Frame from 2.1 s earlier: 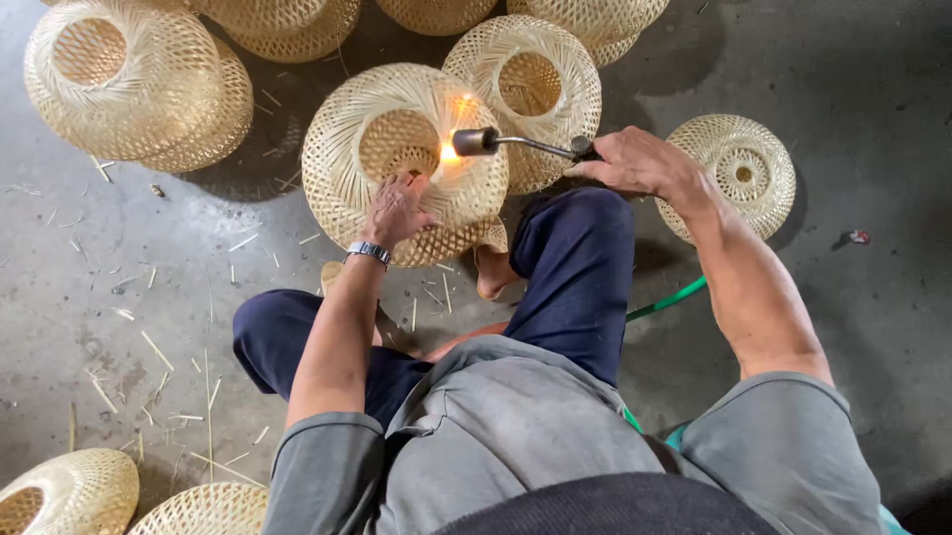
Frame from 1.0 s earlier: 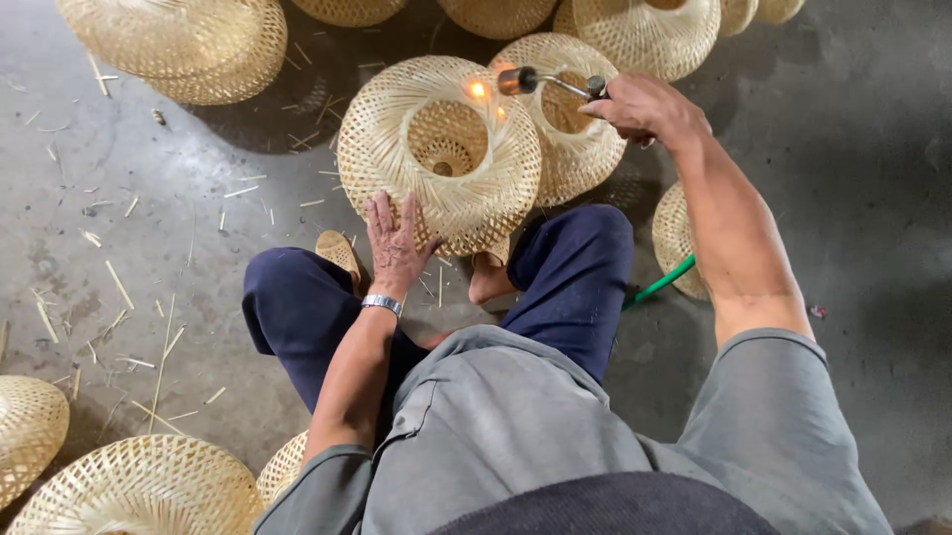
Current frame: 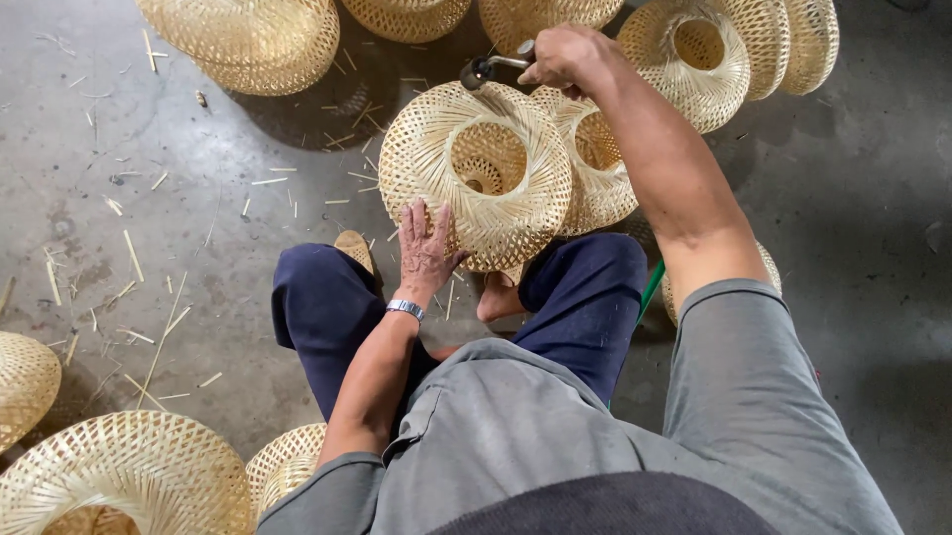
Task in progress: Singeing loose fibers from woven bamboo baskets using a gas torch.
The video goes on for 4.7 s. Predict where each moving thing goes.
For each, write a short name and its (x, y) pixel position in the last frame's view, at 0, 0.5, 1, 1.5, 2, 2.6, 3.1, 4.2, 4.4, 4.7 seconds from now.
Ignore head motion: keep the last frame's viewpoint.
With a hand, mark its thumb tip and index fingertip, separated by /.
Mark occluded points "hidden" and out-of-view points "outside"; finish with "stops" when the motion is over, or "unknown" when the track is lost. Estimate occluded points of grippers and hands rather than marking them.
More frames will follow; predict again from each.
gas torch with green hose: (509, 62) (456, 86) (531, 48) (528, 62) (518, 104) (436, 183) (477, 207) (509, 264) (502, 240) (528, 272)
left hand: (463, 254)/(444, 206) (465, 252)/(444, 204) (462, 249)/(441, 201) (458, 249)/(438, 201) (426, 241)/(389, 205) (356, 222)/(343, 209) (346, 217)/(334, 210) (331, 219)/(327, 209) stops
right hand: (529, 78)/(549, 87) (483, 97)/(517, 107) (544, 60)/(578, 72) (556, 76)/(591, 91) (534, 130)/(575, 139) (482, 197)/(485, 203) (521, 242)/(528, 235) (538, 290)/(562, 286) (531, 271)/(557, 266) (557, 299)/(585, 295)

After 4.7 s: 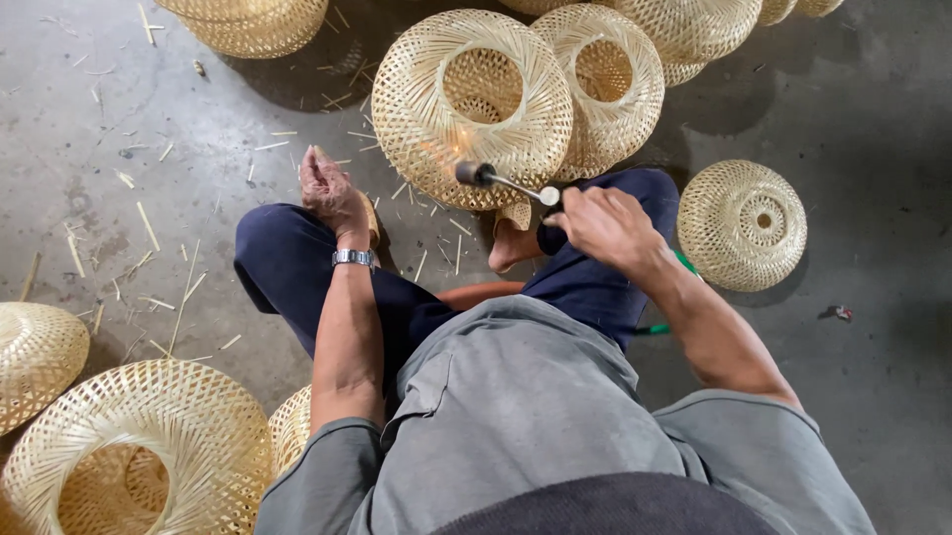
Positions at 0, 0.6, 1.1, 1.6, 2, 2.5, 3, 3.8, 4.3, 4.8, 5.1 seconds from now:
round woven bamboo basket: (472, 108) (472, 108) (472, 108) (477, 115) (469, 124) (465, 121) (474, 126) (481, 131) (496, 126) (493, 128) (488, 130)
gas torch with green hose: (519, 187) (564, 222) (600, 174) (644, 156) (647, 127) (634, 70) (604, 31) (574, 91) (511, 120) (501, 146) (506, 117)
left hand: (321, 154)/(317, 144) (332, 155)/(328, 146) (383, 141)/(370, 127) (504, 184)/(491, 106) (480, 187)/(487, 134) (492, 196)/(493, 127) (489, 196)/(500, 137) (433, 182)/(383, 175) (452, 184)/(392, 174) (415, 168)/(409, 192) (420, 170)/(372, 162)
right hand: (551, 212)/(579, 208) (590, 246)/(620, 245) (627, 212)/(660, 223) (653, 187)/(682, 199) (670, 163)/(694, 197) (644, 99)/(664, 135) (619, 58)/(651, 80) (595, 126)/(609, 141) (527, 155)/(530, 149) (522, 173)/(524, 164) (524, 151)/(531, 150)

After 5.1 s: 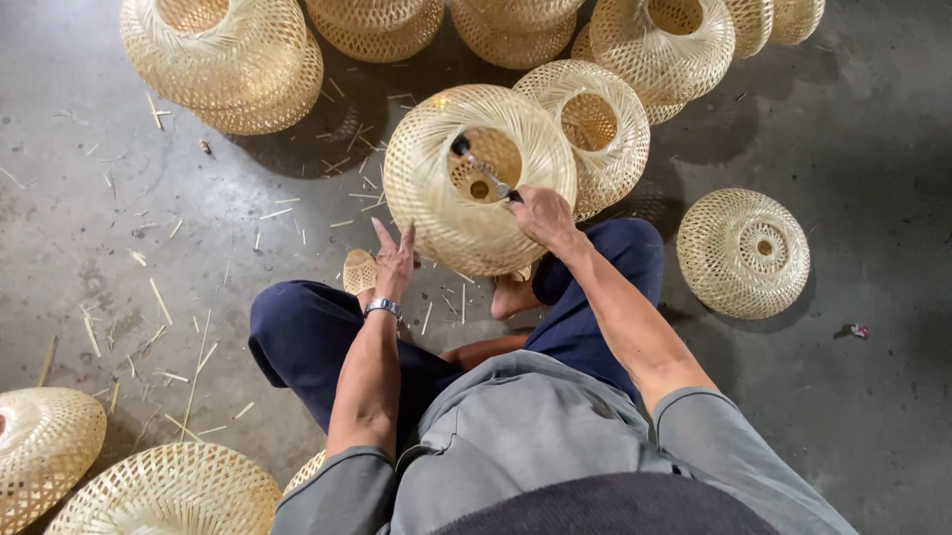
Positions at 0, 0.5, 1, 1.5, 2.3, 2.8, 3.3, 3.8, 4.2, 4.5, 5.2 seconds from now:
round woven bamboo basket: (479, 178) (480, 180) (479, 183) (465, 171) (465, 171) (469, 179) (486, 184) (482, 189) (473, 190) (467, 182) (465, 165)
gas torch with green hose: (489, 174) (483, 200) (490, 199) (495, 190) (486, 195) (494, 193) (511, 170) (491, 192) (484, 171) (479, 189) (487, 170)
left hand: (413, 227)/(368, 221) (408, 227)/(369, 228) (421, 230)/(367, 214) (408, 226)/(364, 215) (402, 222)/(362, 210) (390, 223)/(361, 227) (407, 226)/(389, 227) (402, 227)/(377, 226) (413, 232)/(371, 224) (409, 234)/(377, 230) (412, 230)/(368, 220)
right hand: (509, 205)/(517, 202) (506, 223)/(510, 216) (518, 219)/(528, 219) (519, 210)/(527, 210) (505, 215)/(510, 206) (518, 212)/(527, 210) (523, 199)/(540, 203) (505, 208)/(516, 203) (502, 190)/(514, 184) (506, 211)/(519, 213) (505, 195)/(518, 194)

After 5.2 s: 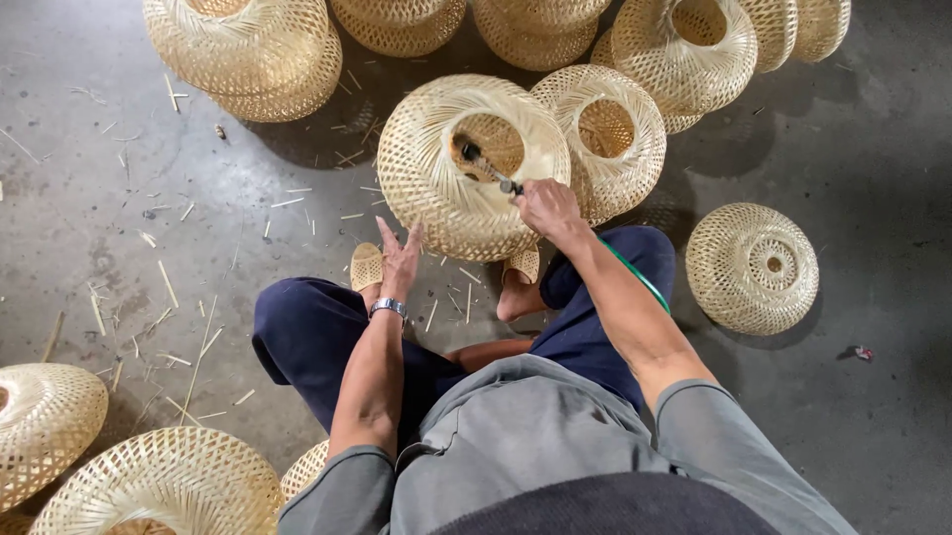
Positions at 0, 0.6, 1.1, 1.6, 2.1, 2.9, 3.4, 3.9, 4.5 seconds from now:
round woven bamboo basket: (473, 166) (478, 166) (482, 172) (473, 167) (476, 173) (485, 179) (482, 109) (480, 94) (498, 88)
gas torch with green hose: (495, 172) (496, 170) (495, 199) (499, 193) (505, 181) (547, 167) (556, 171) (559, 160) (543, 169)
left hand: (417, 228)/(374, 216) (428, 227)/(387, 209) (418, 221)/(374, 212) (417, 220)/(371, 210) (410, 218)/(373, 210) (509, 233)/(510, 216) (503, 203)/(516, 170) (478, 205)/(490, 182) (479, 205)/(490, 184)
right hand: (512, 198)/(525, 198) (515, 195)/(532, 201) (516, 218)/(528, 216) (527, 214)/(543, 218) (525, 203)/(538, 206) (574, 196)/(576, 195) (582, 182)/(601, 184) (577, 183)/(606, 185) (574, 199)/(597, 201)

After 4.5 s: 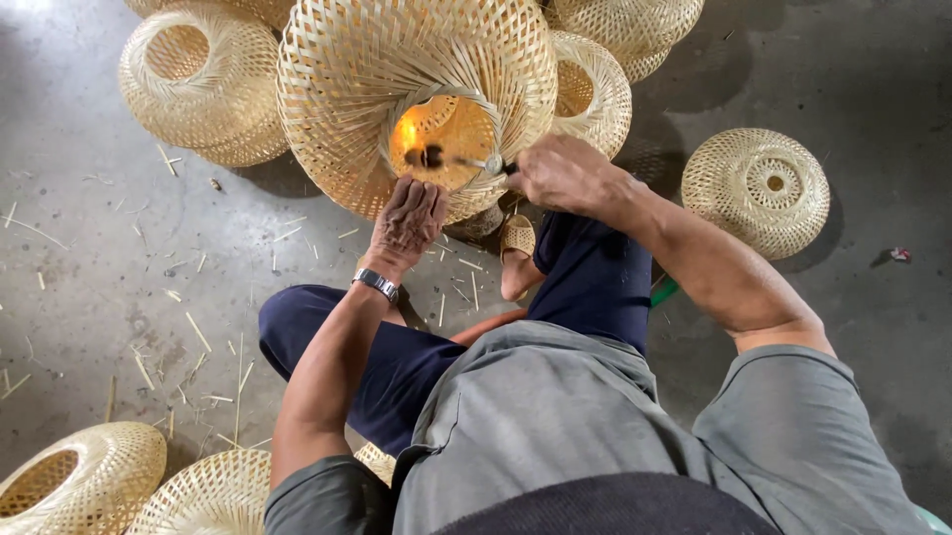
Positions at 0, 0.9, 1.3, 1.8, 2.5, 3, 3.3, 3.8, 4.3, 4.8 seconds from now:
round woven bamboo basket: (416, 97) (395, 106) (396, 116) (380, 127) (411, 108) (401, 118) (370, 120) (379, 106) (359, 128) (288, 105)
gas torch with green hose: (473, 162) (464, 137) (473, 112) (475, 105) (460, 171) (458, 110) (476, 96) (469, 164) (463, 141) (581, 117)
left hand: (431, 211)/(436, 189) (427, 214)/(439, 187) (426, 214)/(437, 190) (445, 197)/(440, 183) (433, 223)/(449, 194) (446, 234)/(452, 192) (438, 215)/(430, 196) (420, 208)/(425, 180) (415, 237)/(416, 198) (363, 224)/(328, 164)
right hand: (510, 183)/(536, 178) (504, 169)/(534, 159) (504, 146)/(526, 135) (519, 130)/(534, 144) (489, 185)/(512, 189) (481, 139)/(491, 107) (515, 112)/(520, 106) (498, 168)/(528, 168) (505, 175)/(519, 174) (637, 187)/(629, 204)

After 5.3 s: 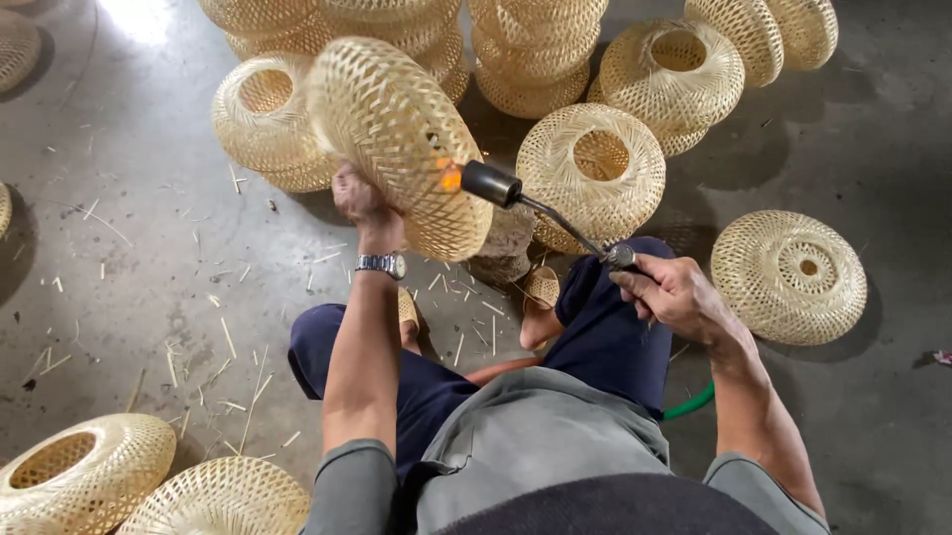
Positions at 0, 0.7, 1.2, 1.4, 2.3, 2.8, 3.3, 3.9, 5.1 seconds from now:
round woven bamboo basket: (400, 149) (348, 116) (313, 119) (294, 97) (255, 88) (277, 103) (302, 101) (233, 82) (261, 88)
gas torch with green hose: (561, 221) (539, 248) (512, 261) (519, 240) (495, 223) (508, 207) (506, 199) (500, 181) (497, 180)
left hand: (345, 164)/(355, 158) (266, 114)/(291, 96) (231, 126)/(256, 105) (220, 120)/(236, 98) (173, 116)/(200, 91) (182, 108)/(212, 83) (189, 88)/(249, 86) (218, 123)/(237, 117) (183, 113)/(220, 91)
right hand: (618, 278)/(615, 286) (585, 292)/(590, 297) (554, 298)/(571, 292) (559, 283)/(568, 276) (535, 278)/(562, 274) (545, 255)/(551, 248) (549, 249)/(559, 240) (540, 238)/(555, 232) (547, 233)/(569, 230)

